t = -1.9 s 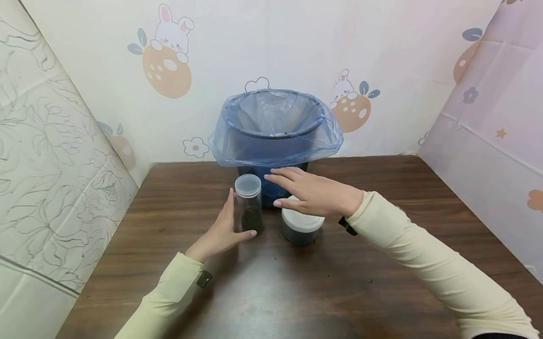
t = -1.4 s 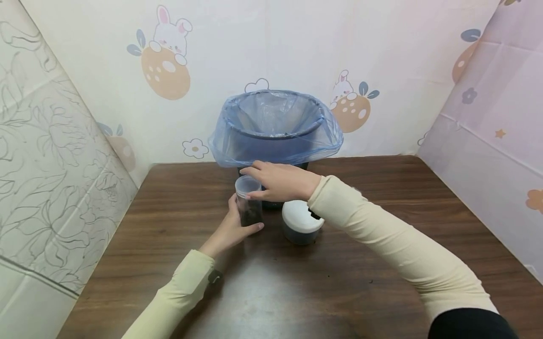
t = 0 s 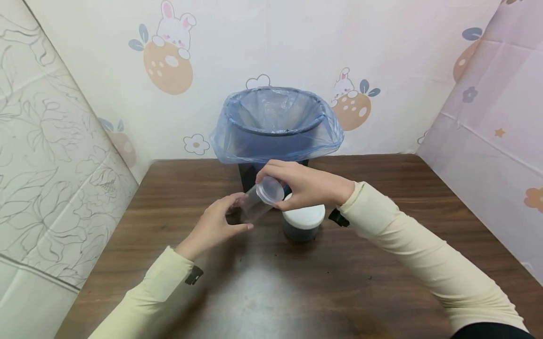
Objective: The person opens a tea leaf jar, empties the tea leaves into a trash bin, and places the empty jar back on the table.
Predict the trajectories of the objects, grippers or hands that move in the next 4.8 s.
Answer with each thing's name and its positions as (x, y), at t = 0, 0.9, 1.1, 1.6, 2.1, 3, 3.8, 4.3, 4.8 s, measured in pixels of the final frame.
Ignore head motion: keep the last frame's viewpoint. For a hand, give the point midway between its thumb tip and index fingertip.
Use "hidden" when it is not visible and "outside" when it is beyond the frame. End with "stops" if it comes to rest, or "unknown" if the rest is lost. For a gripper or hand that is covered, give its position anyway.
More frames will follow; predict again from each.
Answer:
tall clear plastic jar: (250, 203) (255, 209) (254, 210) (252, 215) (252, 218) (250, 213) (241, 165) (238, 123) (246, 106)
small translucent lid: (271, 190) (318, 183) (336, 184) (356, 195) (354, 212) (352, 217) stops
left hand: (257, 213) (258, 219) (256, 219) (252, 224) (252, 228) (249, 223) (242, 176) (234, 134) (244, 109)
right hand: (274, 196) (326, 189) (343, 189) (362, 198) (358, 214) (355, 199) (344, 103) (335, 89) (330, 93)

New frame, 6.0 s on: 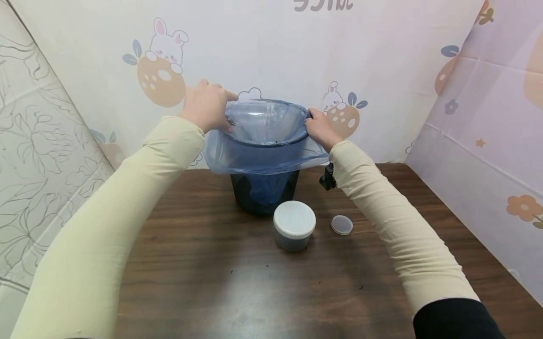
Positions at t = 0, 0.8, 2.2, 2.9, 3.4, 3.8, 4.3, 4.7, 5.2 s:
tall clear plastic jar: (243, 114) (240, 113) (239, 117) (240, 114) (241, 107) (241, 112) (243, 115) (249, 113) (252, 123)
left hand: (242, 113) (240, 112) (242, 107) (246, 102) (252, 108) (251, 105) (245, 108) (249, 111) (249, 136)
right hand: (315, 113) (317, 118) (317, 118) (316, 117) (315, 116) (315, 115) (318, 102) (296, 103) (276, 104)

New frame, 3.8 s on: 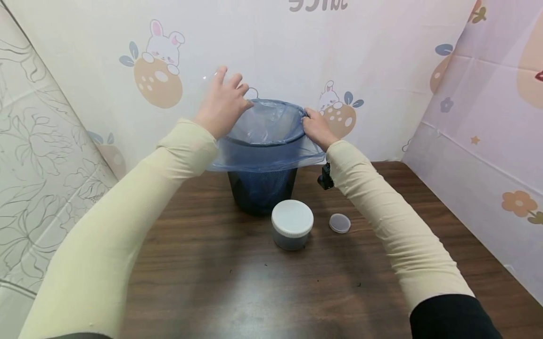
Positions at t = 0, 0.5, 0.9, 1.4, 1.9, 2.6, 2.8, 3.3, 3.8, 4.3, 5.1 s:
tall clear plastic jar: (238, 112) (240, 114) (246, 113) (248, 122) (235, 186) (235, 209) stops
left hand: (248, 105) (242, 108) (246, 111) (245, 135) (245, 189) (247, 211) (246, 213) (245, 216) (236, 212) (273, 244) (296, 229)
right hand: (311, 115) (314, 101) (292, 102) (272, 104) (237, 158) (233, 192) (233, 195) (232, 194) (259, 200) (286, 214) (289, 220)

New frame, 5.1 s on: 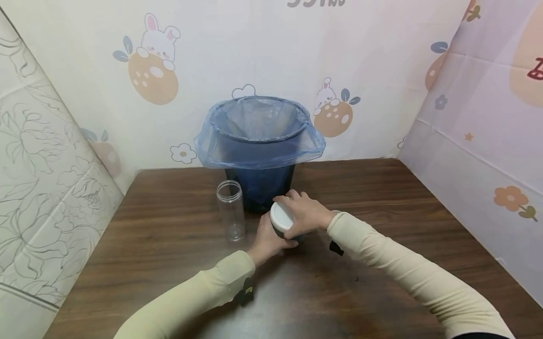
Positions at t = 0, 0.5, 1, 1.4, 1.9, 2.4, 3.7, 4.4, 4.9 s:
wide clear plastic jar: (286, 229) (285, 222) (282, 226) (281, 228) (279, 231) (276, 235) (271, 240) (268, 243) (268, 244)
large white lid: (286, 216) (286, 208) (288, 215) (290, 220) (288, 225) (284, 228) (304, 210) (305, 215) (307, 214)
left hand: (294, 226) (297, 215) (296, 221) (295, 227) (289, 230) (285, 233) (278, 242) (275, 246) (275, 247)
right hand: (287, 217) (288, 208) (291, 219) (293, 221) (285, 221) (285, 212) (308, 213) (311, 215) (312, 215)

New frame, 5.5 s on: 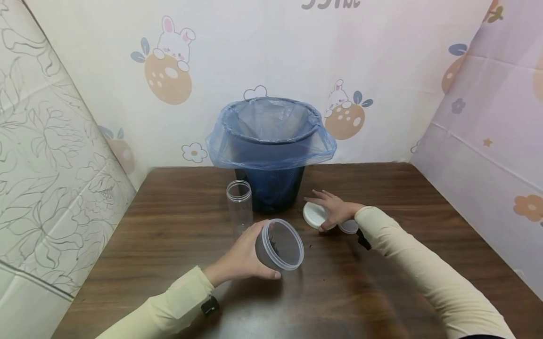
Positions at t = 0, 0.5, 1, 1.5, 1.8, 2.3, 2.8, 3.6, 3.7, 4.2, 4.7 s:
wide clear plastic jar: (279, 246) (279, 220) (258, 158) (252, 103) (251, 94) (253, 101) (255, 105) (257, 111) (257, 111) (259, 110) (263, 110)
left hand: (286, 249) (285, 225) (270, 157) (261, 100) (257, 87) (260, 98) (264, 101) (265, 104) (266, 105) (267, 104) (270, 100)
right hand: (322, 214) (342, 161) (340, 108) (322, 100) (319, 104) (321, 112) (323, 110) unknown

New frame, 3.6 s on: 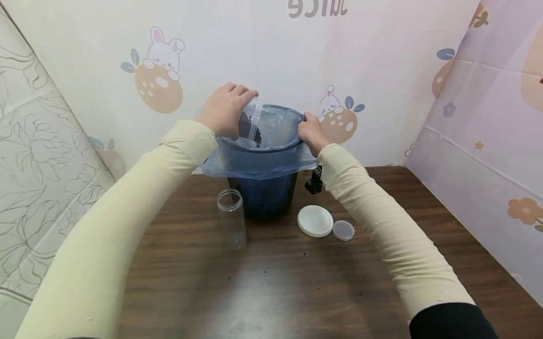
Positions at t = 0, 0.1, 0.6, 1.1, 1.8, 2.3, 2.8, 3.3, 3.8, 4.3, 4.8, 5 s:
wide clear plastic jar: (246, 119) (246, 119) (248, 118) (252, 118) (248, 125) (248, 120) (250, 104) (257, 112) (279, 144) (286, 199) (282, 226) (280, 229)
left hand: (254, 112) (254, 112) (255, 111) (259, 108) (264, 121) (256, 111) (255, 101) (263, 107) (282, 139) (291, 200) (286, 229) (283, 232)

